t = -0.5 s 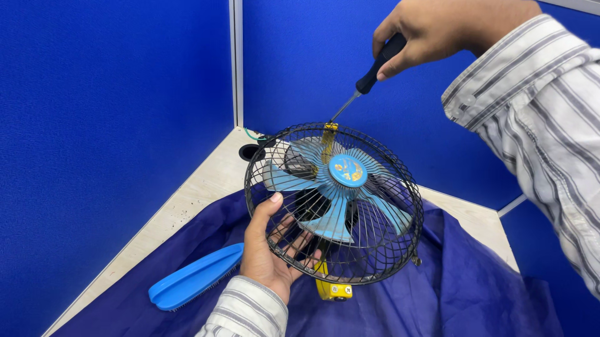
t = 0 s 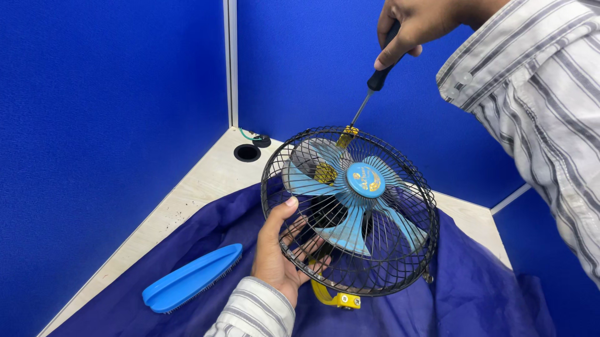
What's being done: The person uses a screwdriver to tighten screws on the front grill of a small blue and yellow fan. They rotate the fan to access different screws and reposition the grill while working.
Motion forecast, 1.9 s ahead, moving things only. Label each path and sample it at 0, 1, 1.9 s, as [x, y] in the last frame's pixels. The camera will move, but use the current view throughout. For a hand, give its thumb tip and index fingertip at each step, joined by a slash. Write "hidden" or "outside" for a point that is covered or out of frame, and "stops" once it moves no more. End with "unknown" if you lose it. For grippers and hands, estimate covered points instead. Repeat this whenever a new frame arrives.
right hand: [385, 68]/[396, 60] [395, 57]/[401, 46] [386, 34]/[433, 42]

